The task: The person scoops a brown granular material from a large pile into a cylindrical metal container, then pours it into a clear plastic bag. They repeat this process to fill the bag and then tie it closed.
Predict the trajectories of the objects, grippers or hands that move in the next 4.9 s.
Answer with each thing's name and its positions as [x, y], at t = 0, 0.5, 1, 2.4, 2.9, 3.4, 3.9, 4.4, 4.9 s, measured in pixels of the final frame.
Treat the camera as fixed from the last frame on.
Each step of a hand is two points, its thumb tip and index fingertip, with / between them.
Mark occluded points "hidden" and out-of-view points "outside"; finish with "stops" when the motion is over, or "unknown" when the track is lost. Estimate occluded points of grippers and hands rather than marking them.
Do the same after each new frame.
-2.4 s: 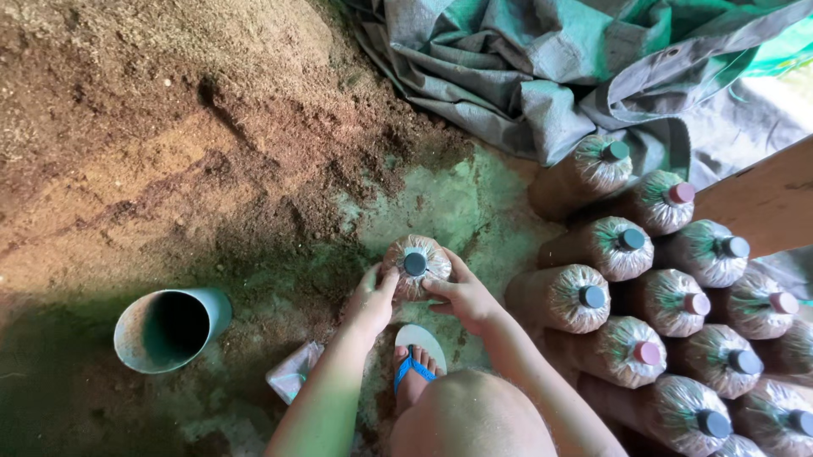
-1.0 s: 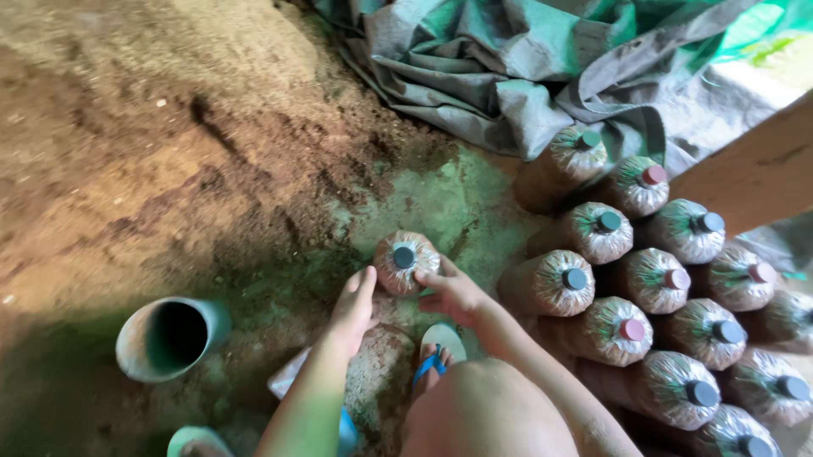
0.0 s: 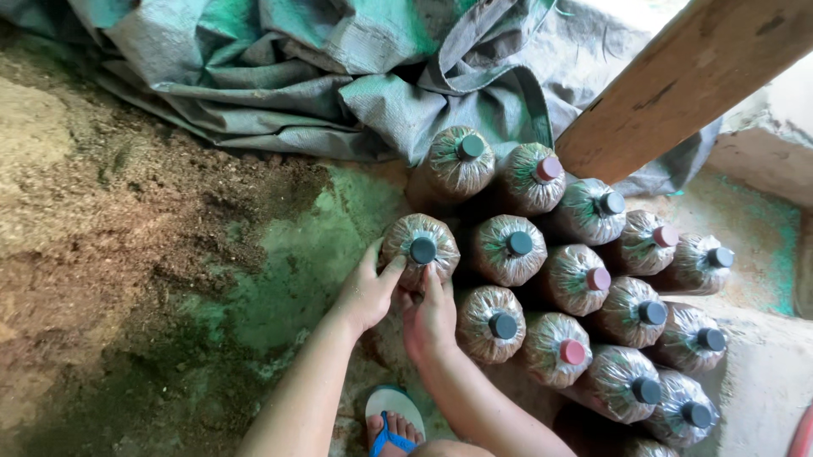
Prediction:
filled substrate bag with dark cap: [419, 251] [433, 237] [438, 228] [431, 229] stops
left hand: [409, 255]/[387, 240] [414, 240]/[395, 231] [422, 231]/[406, 229] outside/[204, 447] outside outside outside outside outside
right hand: [430, 258]/[428, 259] [446, 242]/[426, 241] [454, 236]/[448, 236] outside/[205, 439] outside outside outside outside outside

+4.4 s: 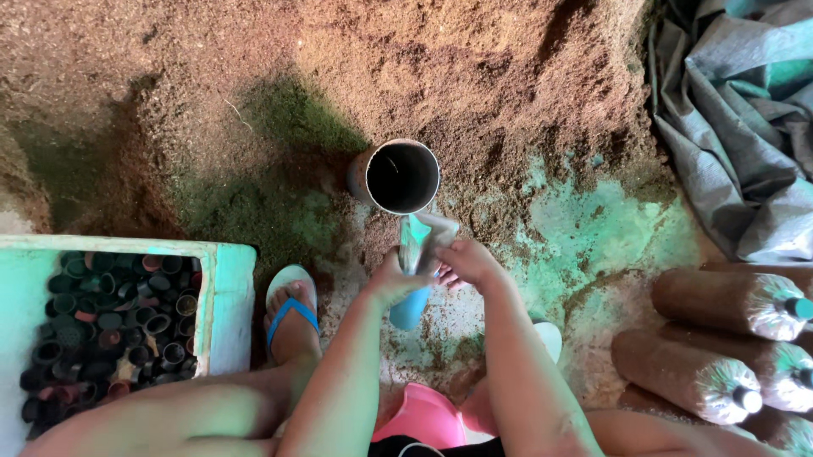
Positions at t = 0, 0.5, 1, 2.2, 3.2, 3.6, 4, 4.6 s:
blue cup holding folded plastic bags: [414, 282] [420, 289] [420, 315] [426, 290] [424, 301] [426, 312] stops
clear plastic bag: hidden [446, 247] [477, 213] [439, 217] [461, 230] [481, 227] [482, 225] [427, 225]
left hand: [445, 281]/[415, 253] [425, 252]/[414, 253] [431, 281]/[427, 275] [430, 301]/[417, 274] [425, 318]/[415, 278] [433, 319]/[423, 298] [429, 314]/[416, 292] [421, 217]/[441, 212]
right hand: [434, 250]/[439, 264] [446, 258]/[450, 276] [524, 213]/[504, 227] [443, 262]/[440, 264] [501, 216]/[494, 225] [522, 215]/[521, 221] [510, 220]/[509, 218] [472, 255]/[473, 253]

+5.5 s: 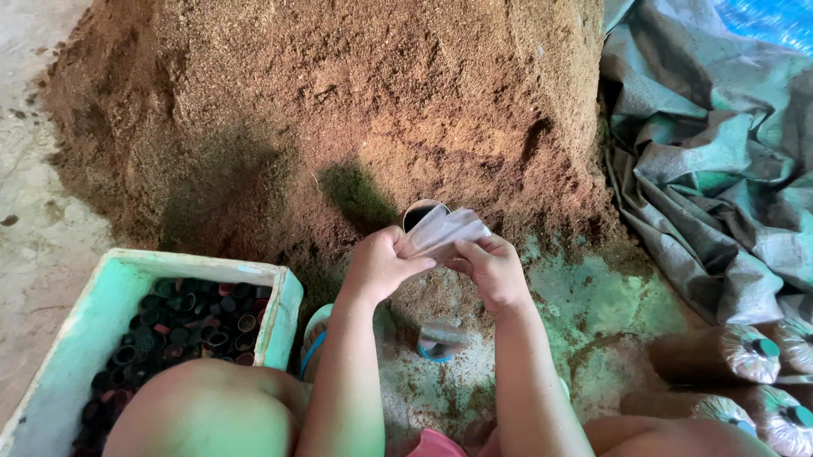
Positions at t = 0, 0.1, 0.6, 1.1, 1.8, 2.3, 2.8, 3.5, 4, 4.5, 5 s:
gray cylindrical tube: [422, 218] [422, 218] [422, 218] [422, 218] [422, 218] [422, 218] [427, 217] [412, 210] [417, 196] [417, 184] [417, 210]
clear plastic bag: [441, 235] [443, 229] [440, 252] [424, 246] [413, 239] [366, 174] [367, 213] [379, 220] [383, 202] [373, 196] [384, 210]
left hand: [429, 263]/[403, 263] [435, 246]/[410, 255] [412, 248]/[419, 246] [447, 225]/[362, 188] [399, 255]/[394, 243] [353, 194]/[359, 193] [355, 225]/[362, 228] [366, 226]/[367, 235] [374, 210]/[376, 220] [368, 211]/[380, 206] [382, 211]/[380, 219]
right hand: [455, 242]/[453, 239] [461, 240]/[459, 240] [470, 244]/[459, 249] [443, 233]/[434, 240] [446, 237]/[441, 245] [477, 223]/[478, 225] [436, 253]/[446, 232] [419, 257]/[435, 223] [421, 250]/[450, 209] [427, 239]/[447, 231] [429, 266]/[458, 220]

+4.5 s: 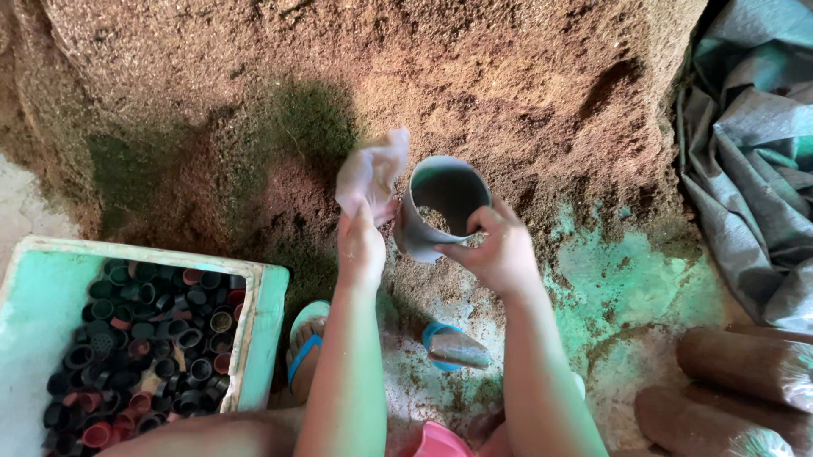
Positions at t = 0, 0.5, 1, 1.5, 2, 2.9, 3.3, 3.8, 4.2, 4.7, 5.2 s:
gray cylindrical tube: [442, 211] [438, 229] [447, 223] [416, 277] [426, 319] [481, 300] [450, 304] [477, 306] [479, 304] [489, 290] [515, 310]
clear plastic bag: [372, 176] [387, 194] [380, 166] [307, 173] [323, 157] [327, 164] [347, 188] [379, 204] [373, 198] [373, 217] [383, 222]
left hand: [365, 202]/[382, 189] [385, 202]/[382, 200] [383, 192]/[382, 176] [348, 208]/[337, 185] [361, 232]/[348, 189] [396, 213]/[396, 206] [379, 204]/[389, 208] [402, 239]/[399, 234] [414, 235]/[404, 229] [423, 258]/[428, 234] [519, 326]/[446, 186]
right hand: [445, 244]/[472, 236] [444, 271]/[485, 207] [440, 265]/[495, 198] [429, 315]/[471, 212] [420, 327]/[506, 212] [455, 309]/[526, 207] [445, 326]/[486, 220] [459, 308]/[523, 205] [466, 317]/[509, 212] [456, 296]/[521, 197] [487, 308]/[576, 216]

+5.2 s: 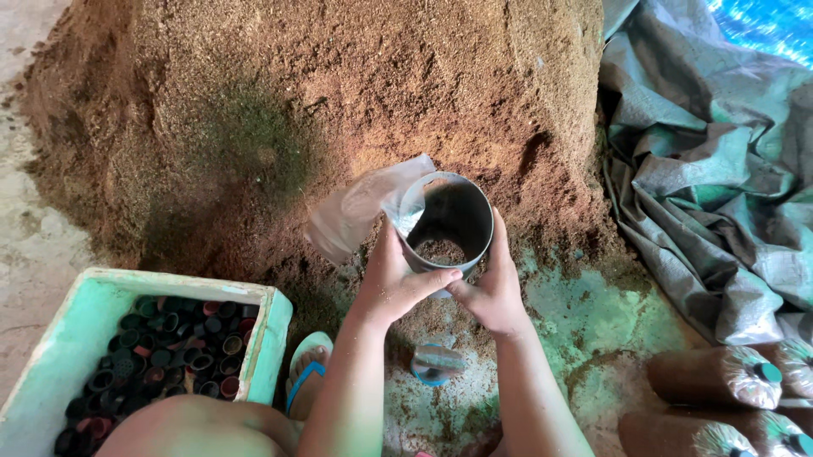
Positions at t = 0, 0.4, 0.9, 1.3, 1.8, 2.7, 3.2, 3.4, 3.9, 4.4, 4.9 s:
gray cylindrical tube: [445, 234] [429, 252] [438, 266] [426, 254] [449, 257] [435, 260] [443, 251] [441, 256] [442, 272] [447, 276] [445, 282]
clear plastic bag: [368, 206] [354, 206] [361, 245] [355, 237] [369, 195] [392, 151] [402, 141] [402, 143] [405, 143] [414, 142] [424, 141]
left hand: [460, 269]/[408, 187] [440, 261]/[411, 205] [429, 253]/[402, 242] [438, 244]/[398, 236] [440, 247]/[410, 204] [425, 219]/[369, 191] [404, 224]/[383, 188] [404, 227]/[384, 195] [415, 232]/[383, 183] [431, 237]/[392, 179] [435, 234]/[392, 184]
right hand: [446, 280]/[495, 206] [420, 281]/[460, 204] [424, 279]/[439, 212] [421, 274]/[437, 211] [452, 241]/[435, 178] [456, 216]/[470, 176] [477, 215]/[482, 174] [472, 221]/[482, 182] [475, 222]/[481, 196] [480, 223]/[484, 205] [483, 213]/[494, 191]

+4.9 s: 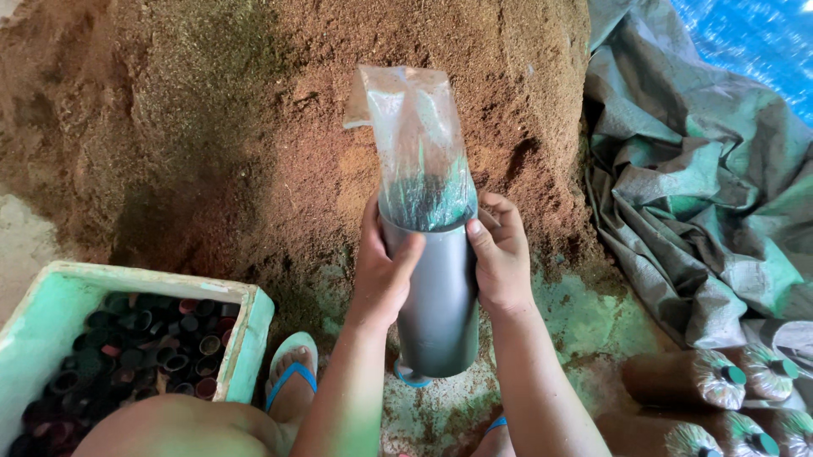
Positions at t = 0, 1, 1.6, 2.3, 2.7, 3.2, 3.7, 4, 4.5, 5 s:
gray cylindrical tube: [434, 287] [430, 303] [427, 307] [421, 316] [419, 314] [390, 257] [335, 173] [316, 138] [363, 138] [338, 190]
clear plastic bag: [418, 145] [418, 161] [419, 167] [415, 179] [408, 175] [462, 150] [422, 222] [400, 261] [371, 295] [335, 333]
left hand: [428, 239]/[383, 187] [412, 221]/[368, 196] [428, 230]/[391, 191] [402, 212]/[405, 235] [386, 219]/[378, 231] [435, 276]/[387, 188] [405, 200]/[438, 170] [392, 198]/[423, 179] [378, 288]/[318, 205] [353, 278]/[331, 249]
right hand: [473, 219]/[484, 197] [471, 221]/[466, 203] [458, 224]/[462, 202] [434, 217]/[445, 201] [432, 214]/[445, 199] [450, 205]/[471, 191] [389, 273]/[415, 184] [356, 248]/[379, 168] [337, 239]/[370, 183] [312, 258]/[338, 243]

